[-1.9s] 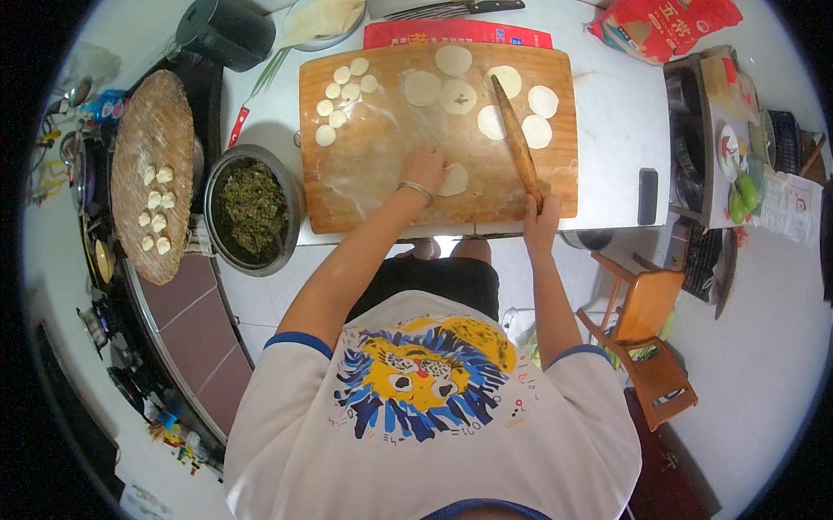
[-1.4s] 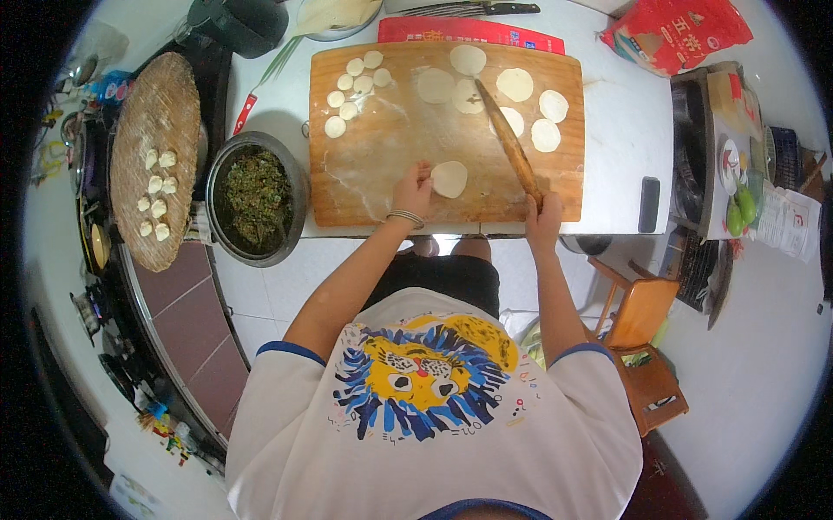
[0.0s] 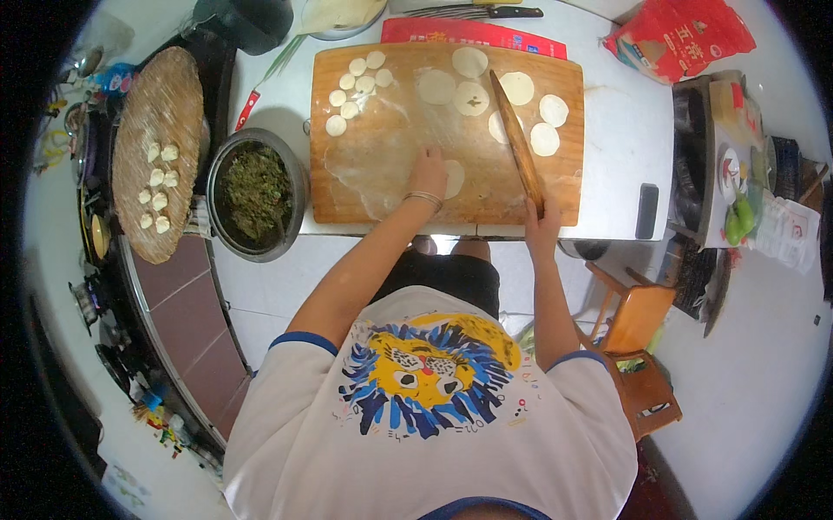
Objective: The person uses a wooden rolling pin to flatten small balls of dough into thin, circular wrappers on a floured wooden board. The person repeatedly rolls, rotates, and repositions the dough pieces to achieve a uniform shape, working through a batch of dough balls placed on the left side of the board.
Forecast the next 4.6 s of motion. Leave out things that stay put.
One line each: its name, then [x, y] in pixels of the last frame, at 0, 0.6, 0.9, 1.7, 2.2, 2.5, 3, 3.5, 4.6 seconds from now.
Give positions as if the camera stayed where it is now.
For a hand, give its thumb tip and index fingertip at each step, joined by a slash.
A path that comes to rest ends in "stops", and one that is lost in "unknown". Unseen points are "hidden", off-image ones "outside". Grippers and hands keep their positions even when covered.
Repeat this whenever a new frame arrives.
wooden rolling pin: [518, 143] [527, 143] [524, 142] [469, 170] [447, 194] [447, 172] [456, 158] [475, 165] [456, 163]
round dough wrapper: [446, 179] [446, 183] [414, 133] [388, 105] stops
round piece of dough: [336, 126] [336, 126] [336, 126] [336, 126] [447, 187] [442, 184] [445, 172] [458, 175] [456, 171]
left hand: [442, 170]/[440, 155] [443, 181]/[446, 176] [399, 135]/[396, 120] [427, 193]/[425, 164] [412, 203]/[401, 167] [414, 171]/[397, 135] [438, 177]/[420, 155] [440, 197]/[434, 162] [427, 186]/[418, 150]
right hand: [528, 200]/[535, 197] [535, 201]/[541, 199] [534, 200]/[541, 208] [510, 203]/[520, 188] [485, 188]/[492, 154] [484, 166]/[490, 134] [494, 194]/[501, 188] [518, 198]/[522, 181] [491, 184]/[494, 159]

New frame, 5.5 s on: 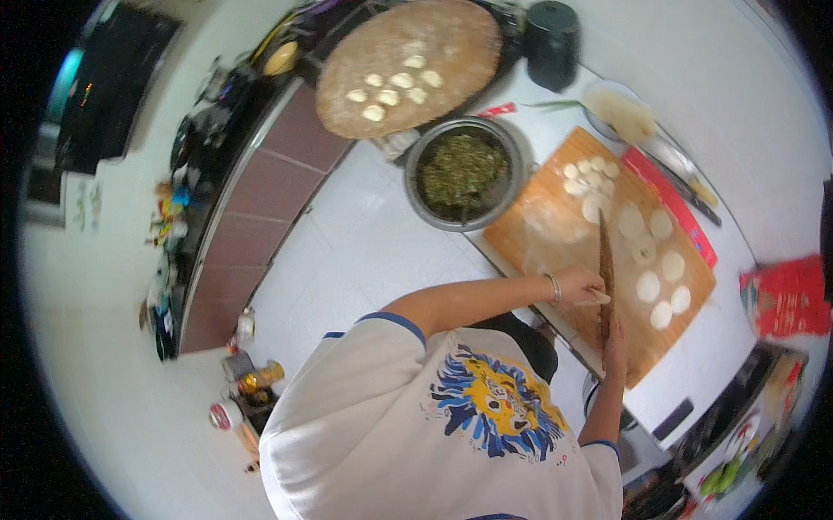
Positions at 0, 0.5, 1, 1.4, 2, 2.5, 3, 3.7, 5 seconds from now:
wooden rolling pin: [607, 276] [624, 282] [594, 281] [585, 292] [647, 281] [634, 295] [598, 289] [648, 293] [619, 301]
round piece of dough: [597, 298] [595, 285] [596, 278] [596, 283] [596, 282] [594, 286] [594, 285] [588, 289] [549, 210]
left hand: [594, 301]/[600, 293] [593, 278]/[600, 269] [574, 265]/[585, 235] [564, 277]/[576, 247] [596, 275]/[599, 265] [575, 287]/[576, 273] [573, 270]/[589, 241] [594, 281]/[595, 270] [578, 308]/[592, 287]
right hand: [615, 315]/[603, 314] [626, 325]/[628, 322] [614, 297]/[628, 280] [604, 311]/[621, 293] [628, 327]/[623, 326] [618, 341]/[628, 338] [611, 304]/[634, 285] [627, 337]/[632, 336] [616, 344]/[628, 340]

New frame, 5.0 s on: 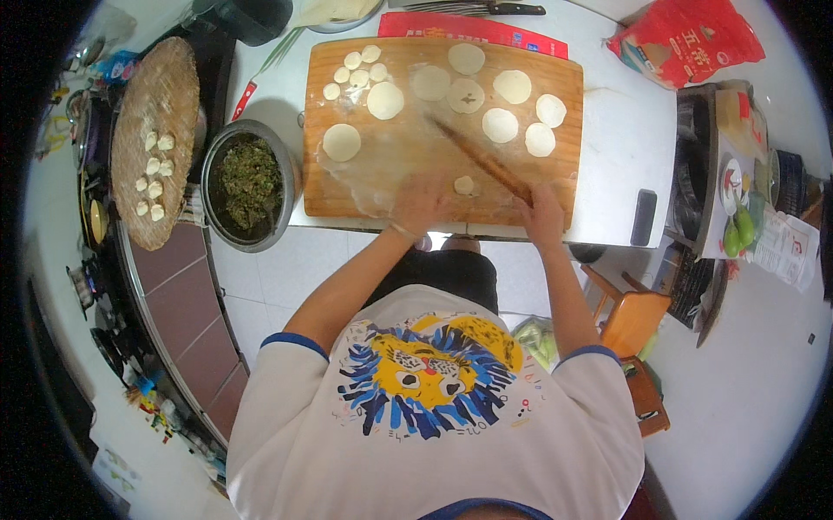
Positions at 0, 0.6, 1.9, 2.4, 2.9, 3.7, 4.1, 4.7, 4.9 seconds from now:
wooden rolling pin: [484, 160] [456, 182] [479, 151] [452, 179] [448, 190] [454, 187] [488, 141] [451, 166] [444, 205]
round piece of dough: [463, 185] [460, 192] [451, 174] [446, 178] [449, 184] [458, 190] [460, 198] [443, 178] [445, 191]
left hand: [447, 199]/[443, 170] [421, 201]/[413, 162] [425, 183]/[416, 164] [419, 181]/[411, 144] [416, 196]/[407, 159] [453, 184]/[460, 176] [461, 187]/[467, 183] [420, 169]/[409, 134] [411, 215]/[405, 178]
right hand: [515, 200]/[526, 187] [487, 186]/[490, 153] [505, 199]/[517, 184] [488, 179]/[497, 146] [483, 188]/[496, 158] [480, 207]/[483, 215] [503, 190]/[508, 188] [474, 173]/[480, 139] [471, 202]/[474, 163]

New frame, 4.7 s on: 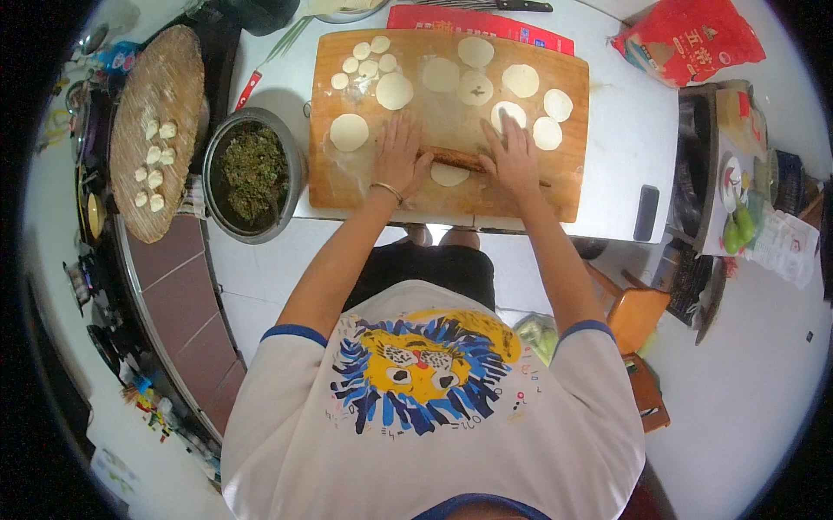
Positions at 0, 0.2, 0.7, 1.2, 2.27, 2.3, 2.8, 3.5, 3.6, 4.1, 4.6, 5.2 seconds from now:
wooden rolling pin: [458, 159] [451, 197] [465, 168] [485, 139] [443, 177] [444, 175] [482, 172] [487, 143] [494, 145] [503, 148] [490, 163] [457, 152]
round piece of dough: [450, 170] [452, 183] [459, 171] [460, 173] [443, 168] [443, 174] [463, 168] [379, 123] [357, 108] [345, 101] stops
round piece of dough: [340, 81] [340, 81] [340, 81] [340, 81] [340, 81] [340, 81] [340, 81] [340, 81] [340, 81] [336, 75] [451, 171] [447, 164]
left hand: [428, 161]/[417, 126] [418, 208]/[412, 170] [451, 169]/[449, 152] [448, 169]/[447, 157] [402, 199]/[385, 171] [401, 197]/[384, 171] [458, 172]/[452, 147] [378, 112]/[379, 109] [353, 101]/[350, 97] [341, 77]/[332, 76] [436, 179]/[423, 162] [423, 149]/[406, 113]
right hand: [481, 166]/[488, 132] [478, 194]/[482, 155] [485, 188]/[493, 171] [499, 175]/[497, 174] [474, 192]/[474, 176] [474, 191]/[476, 178] [507, 183]/[503, 199] [512, 186]/[526, 169] [514, 188]/[528, 173] [518, 192]/[534, 184] [514, 198]/[525, 185] [484, 142]/[495, 108]

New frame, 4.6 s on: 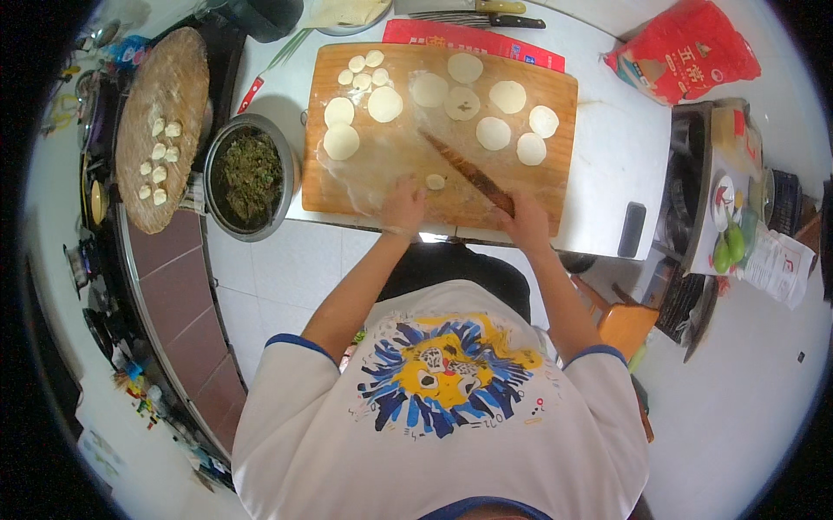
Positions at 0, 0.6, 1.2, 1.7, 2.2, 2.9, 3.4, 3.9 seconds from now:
wooden rolling pin: [474, 175] [442, 165] [451, 166] [474, 155] [439, 167] [439, 196] [450, 176] [466, 186]
round piece of dough: [436, 182] [433, 175] [435, 178] [444, 178] [440, 181] [441, 186] [452, 187] [468, 192]
left hand: [421, 190]/[410, 173] [410, 160]/[395, 125] [435, 175]/[420, 151] [437, 195]/[436, 165] [406, 170]/[386, 138] [412, 203]/[390, 168] [445, 188]/[449, 175] [454, 200]/[463, 190]
right hand: [495, 210]/[508, 198] [469, 156]/[481, 123] [477, 185]/[485, 169] [504, 189]/[510, 177] [467, 152]/[472, 124] [472, 202]/[472, 172] [478, 198]/[483, 182] [485, 195]/[481, 217]

